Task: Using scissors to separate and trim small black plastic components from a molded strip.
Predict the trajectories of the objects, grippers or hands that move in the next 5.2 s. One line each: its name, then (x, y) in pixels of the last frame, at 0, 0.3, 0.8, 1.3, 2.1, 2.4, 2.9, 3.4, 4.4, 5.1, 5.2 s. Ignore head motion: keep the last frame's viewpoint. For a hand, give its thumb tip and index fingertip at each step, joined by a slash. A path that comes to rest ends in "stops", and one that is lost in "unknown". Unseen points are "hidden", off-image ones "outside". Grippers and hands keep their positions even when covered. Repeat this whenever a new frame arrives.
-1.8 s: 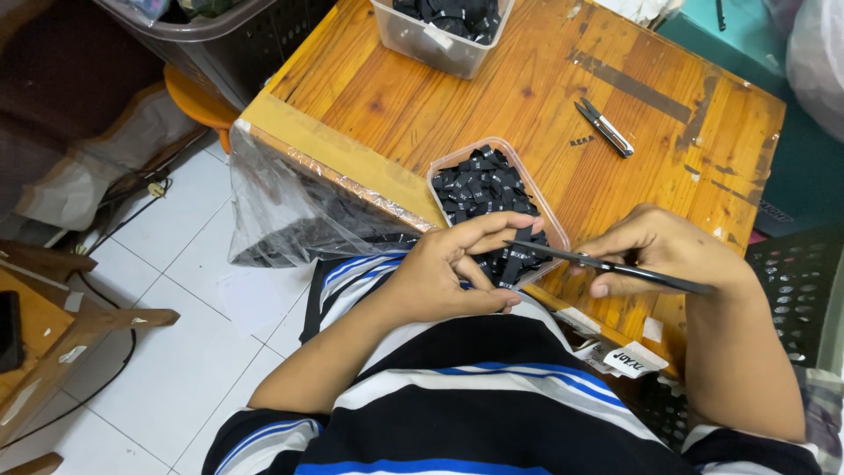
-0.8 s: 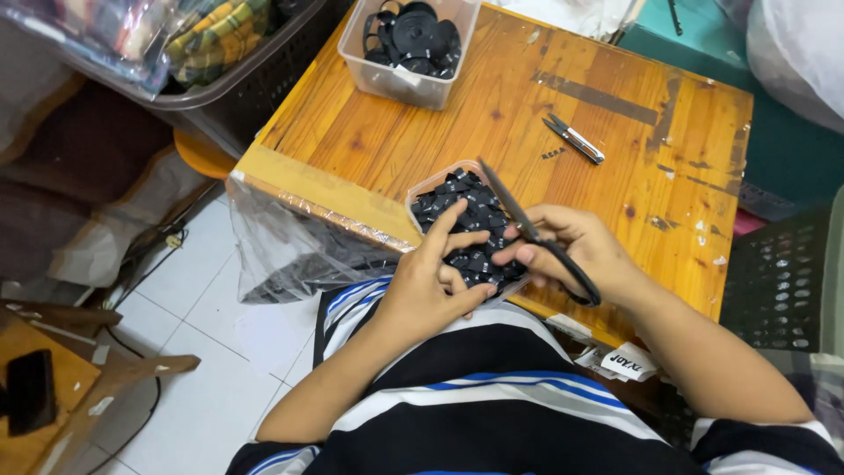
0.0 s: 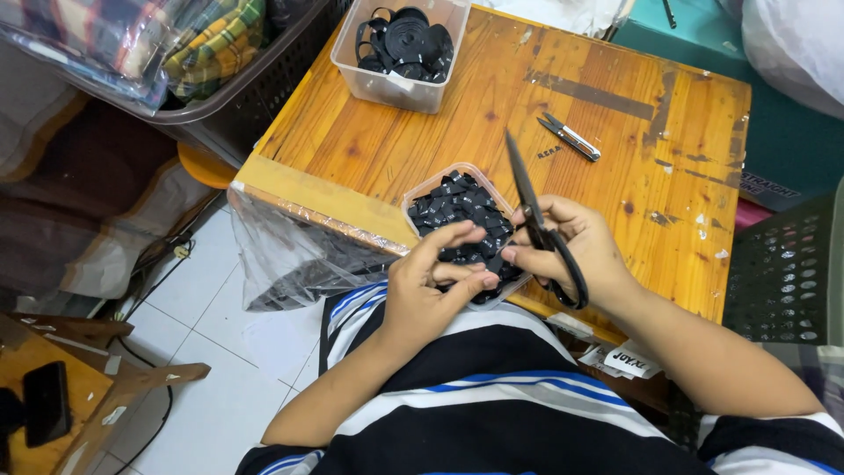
large black scissors: (542, 227) (541, 223) (553, 233) (578, 266) (564, 271) (564, 269) (562, 266) (558, 229) (540, 221) (583, 254) (580, 263)
black strip with white print: (496, 261) (503, 272) (493, 276) (458, 258) (467, 269) (467, 268) (464, 272) (464, 271) (496, 286) (458, 260) (459, 259)
left hand: (491, 278)/(472, 225) (504, 305)/(495, 253) (499, 309)/(500, 254) (467, 281)/(461, 231) (473, 296)/(474, 246) (474, 294)/(474, 243) (471, 292)/(470, 231) (474, 286)/(453, 215) (495, 311)/(502, 266) (467, 284)/(463, 236) (468, 284)/(464, 237)
right hand: (504, 257)/(509, 221) (509, 251)/(514, 217) (538, 289)/(519, 223) (566, 302)/(532, 266) (559, 302)/(536, 283) (567, 302)/(530, 274) (565, 301)/(529, 273) (548, 259)/(531, 240) (504, 259)/(510, 223) (591, 293)/(558, 264) (575, 297)/(543, 275)

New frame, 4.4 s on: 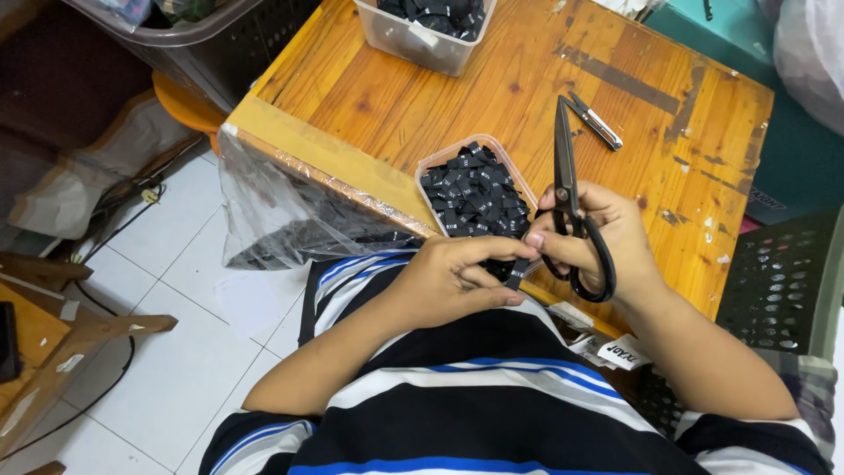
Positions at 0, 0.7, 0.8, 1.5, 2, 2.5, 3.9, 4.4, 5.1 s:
large black scissors: (572, 206) (614, 246) (607, 255) (596, 261) (593, 260) (607, 243) (558, 222) (571, 203) (607, 256)
black strip with white print: (518, 270) (487, 239) (488, 239) (499, 251) (500, 251) (494, 260) (509, 262) (515, 261) (485, 231)
left hand: (517, 297)/(530, 250) (495, 266)/(496, 214) (495, 267)/(497, 215) (505, 278)/(513, 227) (504, 279)/(514, 226) (503, 285)/(493, 193) (508, 279)/(501, 202) (516, 286)/(527, 236) (491, 258)/(486, 206)
right hand: (528, 242)/(539, 205) (619, 288)/(581, 253) (597, 289)/(564, 263) (594, 295)/(559, 270) (596, 296)/(557, 268) (609, 275)/(574, 252) (513, 257)/(523, 220) (527, 239)/(542, 201) (603, 305)/(566, 260)

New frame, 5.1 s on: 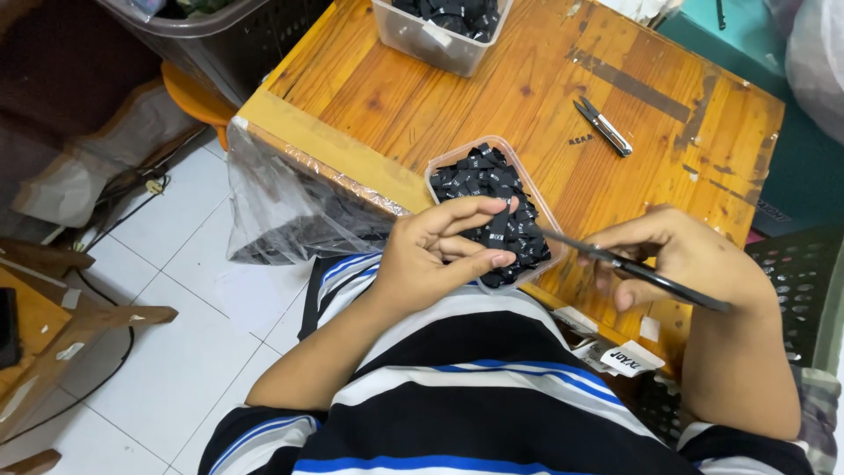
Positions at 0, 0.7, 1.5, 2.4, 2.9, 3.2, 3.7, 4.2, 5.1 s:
large black scissors: (617, 263) (601, 269) (611, 247) (566, 230) (576, 227) (605, 207) (584, 218) (586, 219) (592, 256)
black strip with white print: (497, 234) (505, 246) (493, 262) (519, 269) (526, 256) (534, 255) (530, 265) (526, 269) (498, 238)
left hand: (502, 261)/(499, 209) (509, 269)/(512, 222) (507, 288)/(495, 180) (521, 274)/(506, 202) (517, 269)/(514, 219) (523, 282)/(525, 246) (516, 296)/(527, 264) (516, 298)/(536, 249) (499, 263)/(509, 201)
right hand: (612, 312)/(576, 265) (596, 302)/(561, 269) (605, 279)/(579, 256) (524, 275)/(531, 230) (533, 253)/(546, 214) (555, 236)/(572, 201) (542, 242)/(554, 205) (552, 256)/(552, 204) (597, 281)/(559, 248)

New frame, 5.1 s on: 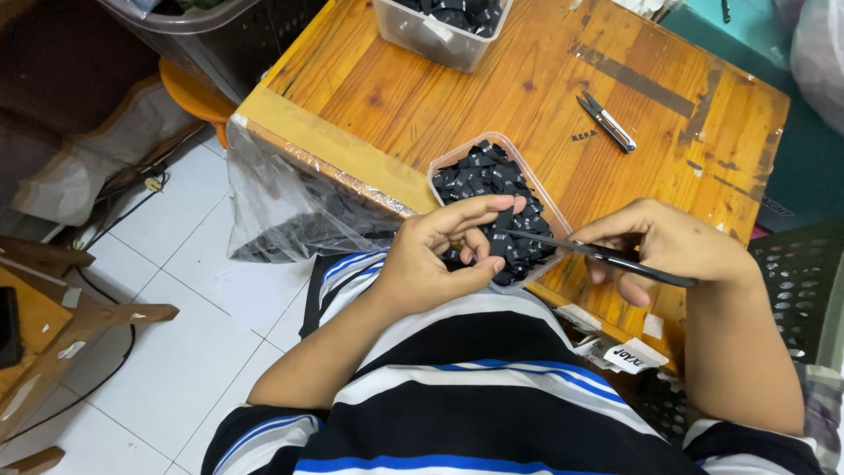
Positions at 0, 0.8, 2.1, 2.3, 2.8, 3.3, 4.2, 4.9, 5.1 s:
large black scissors: (595, 253) (652, 211) (596, 260) (594, 260) (613, 245) (600, 223) (569, 224) (583, 215) (584, 211)
black strip with white print: (500, 236) (481, 216) (504, 242) (503, 243) (500, 246) (489, 243) (525, 260) (530, 254) (528, 267)
left hand: (501, 262)/(512, 199) (486, 245)/(485, 182) (501, 266)/(516, 208) (501, 266)/(517, 207) (508, 266)/(514, 190) (496, 259)/(498, 218) (523, 281)/(530, 222) (521, 271)/(537, 228) (524, 275)/(546, 246)
right hand: (599, 279)/(561, 246) (650, 297)/(616, 222) (585, 289)/(558, 275) (585, 286)/(558, 274) (613, 283)/(580, 260) (590, 255)/(569, 225) (523, 258)/(531, 216) (539, 245)/(553, 206) (538, 243)/(553, 205)

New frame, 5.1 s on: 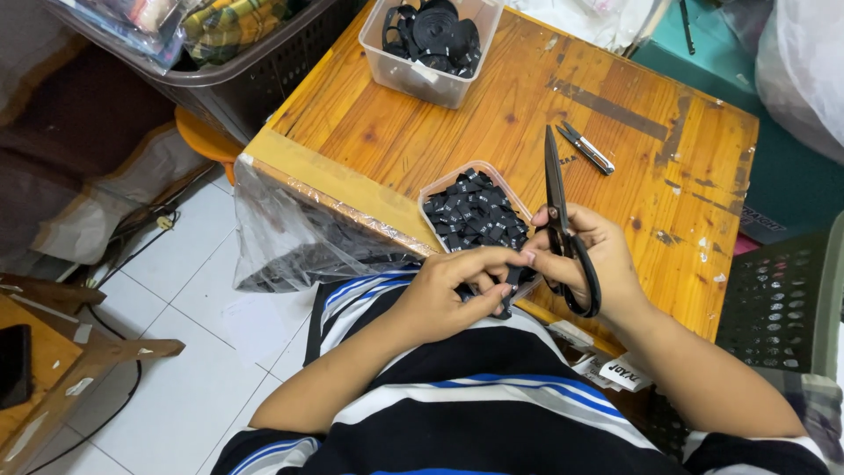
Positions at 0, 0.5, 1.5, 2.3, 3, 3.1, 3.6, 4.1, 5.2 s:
large black scissors: (562, 228) (558, 230) (592, 273) (590, 273) (581, 272) (585, 272) (579, 269) (587, 258) (544, 246)
black strip with white print: (512, 281) (514, 280) (489, 258) (478, 257) (474, 262) (474, 261) (477, 259) (473, 256) (502, 272)
left hand: (506, 288)/(524, 260) (510, 291)/(521, 272) (494, 272)/(501, 234) (488, 270)/(492, 231) (482, 277)/(489, 240) (482, 276)/(489, 240) (485, 273)/(492, 239) (486, 268)/(487, 213) (500, 282)/(483, 203)
right hand: (522, 259)/(533, 223) (520, 259)/(529, 223) (591, 311)/(554, 277) (587, 309)/(559, 284) (573, 304)/(550, 284) (578, 305)/(554, 283) (578, 304)/(553, 283) (585, 292)/(562, 270) (510, 282)/(515, 237)

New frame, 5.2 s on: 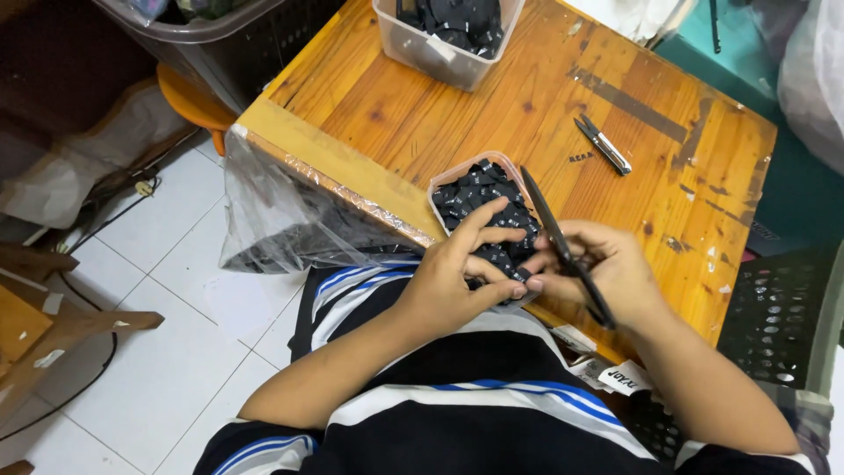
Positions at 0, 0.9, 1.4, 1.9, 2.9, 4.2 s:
large black scissors: (564, 252) (587, 224) (619, 272) (600, 278) (597, 277) (611, 255)
black strip with white print: (518, 277) (532, 275) (499, 247) (498, 250) stops
left hand: (517, 289)/(504, 202) (517, 290)/(534, 266) (504, 265)/(513, 220) (505, 266)/(515, 224) (509, 269)/(519, 234) (500, 270)/(508, 200)
right hand: (524, 287)/(533, 240) (540, 256)/(557, 221) (608, 313)/(582, 276) (590, 307)/(562, 284) (594, 314)/(564, 288) (598, 286)/(579, 267)

